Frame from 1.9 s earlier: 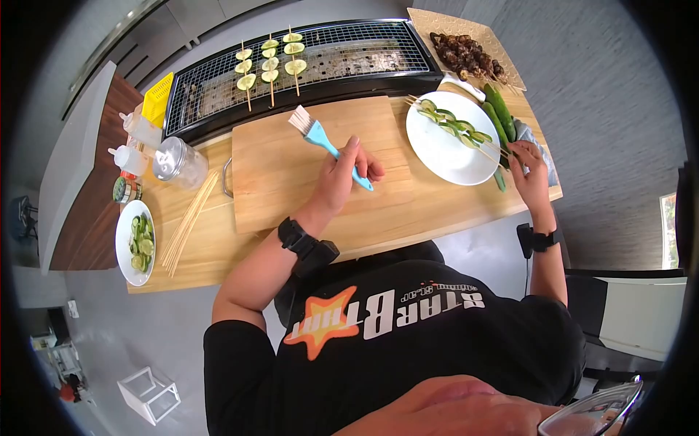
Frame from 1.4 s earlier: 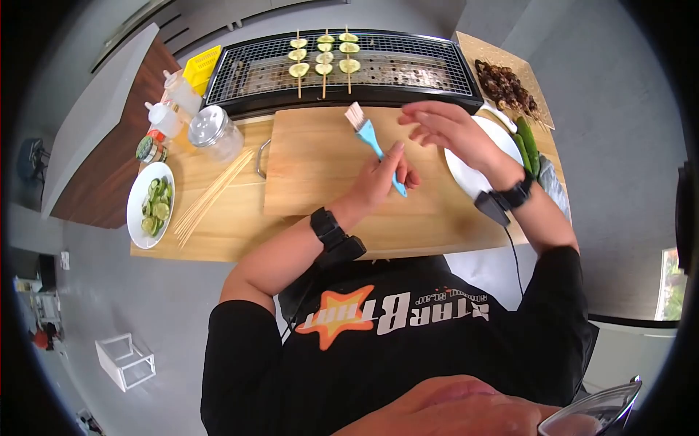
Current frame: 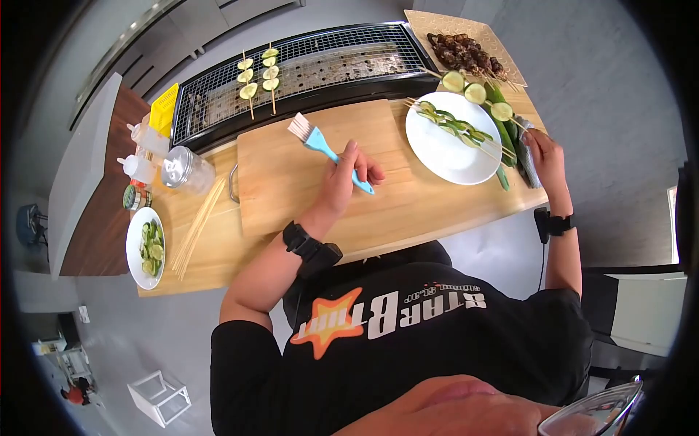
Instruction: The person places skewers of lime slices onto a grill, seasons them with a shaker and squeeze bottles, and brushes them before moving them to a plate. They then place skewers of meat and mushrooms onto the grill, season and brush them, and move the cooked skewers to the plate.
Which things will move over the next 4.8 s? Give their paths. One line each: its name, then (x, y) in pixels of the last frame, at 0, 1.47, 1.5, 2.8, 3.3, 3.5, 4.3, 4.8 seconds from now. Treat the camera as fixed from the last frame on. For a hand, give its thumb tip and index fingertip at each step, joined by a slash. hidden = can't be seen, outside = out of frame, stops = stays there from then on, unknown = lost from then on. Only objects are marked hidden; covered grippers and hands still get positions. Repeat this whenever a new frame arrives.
light blue basting brush: (325, 148) (316, 149) (317, 149) (332, 146) (331, 145) (333, 153) (443, 184) (477, 191)
skewer of green slices: (477, 95) hidden hidden (455, 121) (455, 121) (455, 121) hidden hidden
skewer of green slices: (271, 73) (268, 74) (268, 74) (437, 122) (449, 134) stops
left hand: (349, 141)/(360, 177) (342, 141)/(353, 180) (344, 142)/(353, 180) (349, 143)/(344, 176) (350, 142)/(347, 176) (355, 151)/(358, 181) (284, 100)/(263, 108) (258, 102)/(250, 101)
right hand: (530, 136)/(529, 133) (274, 104)/(276, 118) (275, 103)/(277, 117) (495, 159)/(496, 169) (508, 173)/(516, 183) (499, 169)/(510, 175) (421, 198)/(420, 199) (424, 191)/(417, 204)

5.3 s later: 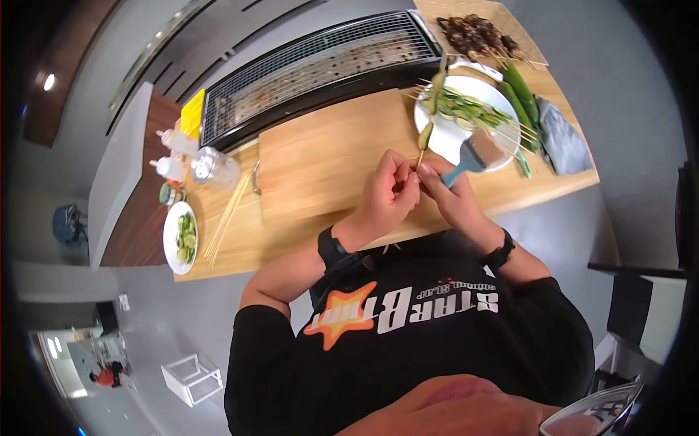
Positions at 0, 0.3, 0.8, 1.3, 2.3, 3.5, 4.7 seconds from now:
light blue basting brush: (465, 162) (468, 169) (485, 157) (400, 191) (365, 181) (363, 175) (363, 175)
skewer of green slices: (433, 105) (440, 110) (460, 129) stops
meat and mushroom skewer: hidden hidden hidden hidden (465, 38) (351, 36) (328, 53)
meat and mushroom skewer: hidden hidden hidden hidden (482, 31) (371, 19) (352, 44)
left hand: (415, 175)/(403, 176) (437, 206)/(430, 197) (423, 193)/(419, 188) (428, 206)/(430, 160) (396, 165)/(420, 175) (391, 160)/(414, 175) (390, 160)/(415, 176)
right hand: (422, 170)/(412, 181) (458, 182)/(458, 178) (500, 170)/(502, 167) (437, 193)/(435, 175) (497, 46)/(502, 63) (387, 59)/(388, 69) (359, 76)/(374, 99)

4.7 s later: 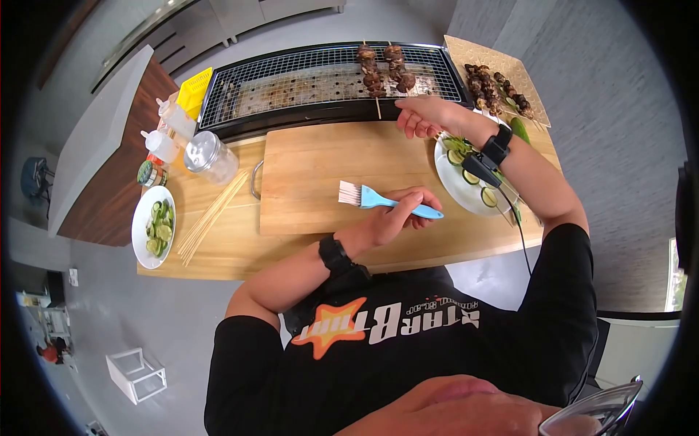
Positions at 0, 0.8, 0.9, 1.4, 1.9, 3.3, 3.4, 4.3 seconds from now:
meat and mushroom skewer: (476, 86) (478, 89) (479, 88) (436, 74) (431, 74) stops
meat and mushroom skewer: (489, 88) (489, 88) (489, 88) (489, 88) (480, 81) (334, 73) stops
meat and mushroom skewer: (503, 84) (503, 84) (503, 84) (503, 84) (503, 84) (503, 84) (503, 84) (490, 65)
right hand: (397, 103)/(403, 128) (498, 120)/(512, 130) (497, 121)/(508, 132) (447, 104)/(453, 114) (475, 96)/(484, 103) (344, 107)/(351, 118) (360, 109)/(362, 115) (486, 93)/(484, 103)

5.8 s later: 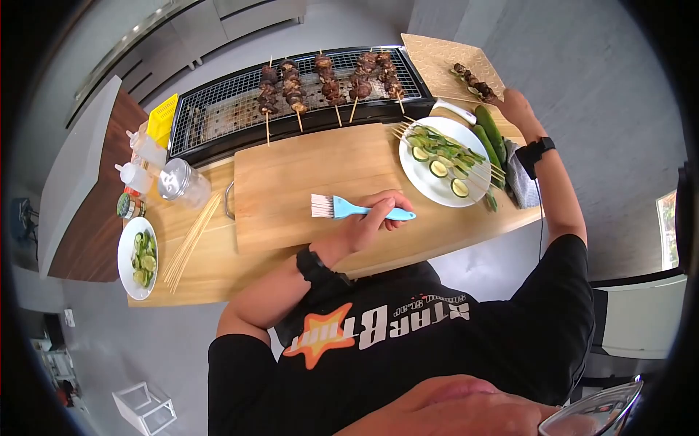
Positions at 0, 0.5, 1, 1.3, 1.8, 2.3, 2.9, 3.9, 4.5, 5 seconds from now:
light blue basting brush: (359, 210) (360, 210) (360, 209) (362, 209) (359, 208) (351, 203) (461, 155) (510, 89) (453, 190) (462, 210)
meat and mushroom skewer: (474, 82) (477, 84) (438, 38) (293, 74) (247, 94) stops
skewer of green slices: hidden hidden hidden (469, 82) (469, 82) (469, 82) (469, 82) (468, 68) (342, 107) (216, 93)
skewer of green slices: hidden hidden hidden (466, 82) (466, 82) (466, 82) (466, 82) (469, 73) (322, 107) (198, 79)
left hand: (390, 200)/(408, 213) (390, 201)/(407, 214) (391, 201)/(407, 214) (391, 201)/(407, 215) (389, 201)/(404, 215) (374, 189)/(398, 214) (409, 227)/(406, 231) (410, 227)/(407, 232) (380, 181)/(398, 178) (214, 137)/(222, 146)
right hand: (496, 98)/(502, 98) (498, 103)/(503, 106) (464, 73)/(462, 86) (336, 96)/(334, 109) (232, 127)/(238, 142) (372, 195)/(360, 176) (467, 137)/(468, 125) (497, 101)/(495, 106) (391, 187)/(383, 202) (402, 202)/(392, 219)

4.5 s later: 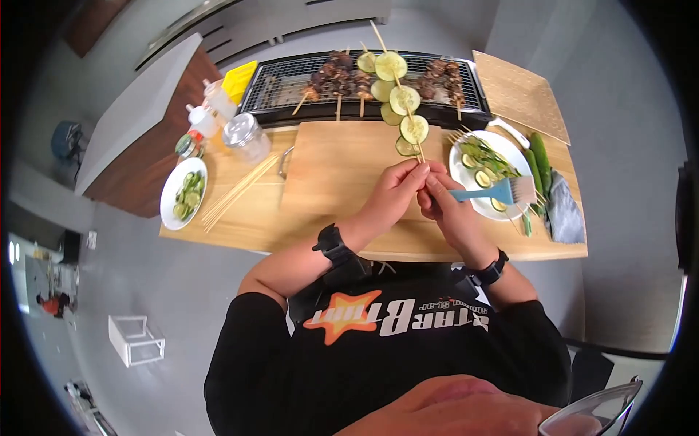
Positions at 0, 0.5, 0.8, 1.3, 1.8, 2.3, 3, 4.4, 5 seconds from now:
light blue basting brush: (488, 193) (493, 216) (493, 213) (495, 212) (485, 206) (480, 155) (284, 73) (281, 45) (280, 83)
skewer of green slices: (403, 98) (295, 65) (286, 71) (289, 80) (289, 80) (285, 82) (284, 83) (279, 83) (288, 83)
skewer of green slices: (387, 96) (280, 51) (282, 58) (266, 66) (267, 84) stops
left hand: (424, 169)/(441, 172) (286, 102)/(291, 112) (279, 97)/(278, 105) (258, 93)/(256, 95) (270, 95)/(263, 97) (287, 113)/(291, 120) stops
right hand: (433, 177)/(422, 189) (440, 194)/(428, 209) (439, 195)/(430, 213) (441, 196)/(430, 215) (438, 198)/(435, 214) (470, 164)/(448, 176) (298, 69)/(296, 64) (284, 42)/(290, 37) (279, 74)/(285, 71)

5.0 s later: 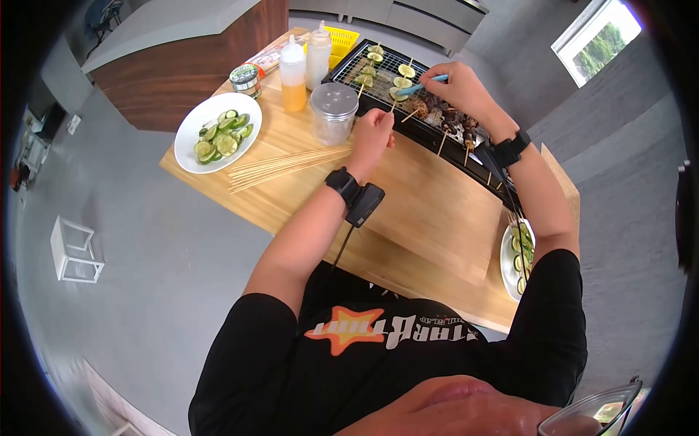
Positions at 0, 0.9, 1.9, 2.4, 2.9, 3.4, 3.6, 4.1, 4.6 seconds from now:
light blue basting brush: (419, 86) (502, 134) (574, 317) (570, 313) (514, 303) (484, 240) (487, 234) (488, 229) (489, 228)
skewer of green slices: (402, 83) (409, 61) (573, 251) (537, 254) stops
left hand: (392, 114)/(392, 124) (398, 111)/(399, 119) (502, 267)/(494, 271) (493, 268)/(486, 273) (495, 291)/(519, 276) (496, 249)/(492, 251) stops
right hand: (428, 79)/(429, 79) (504, 87)/(490, 98) (570, 301)/(571, 296) (556, 290)/(557, 290) (496, 318)/(509, 305) (530, 296)/(546, 290) (528, 300)/(539, 298) (538, 296)/(542, 291) (541, 291)/(548, 283)

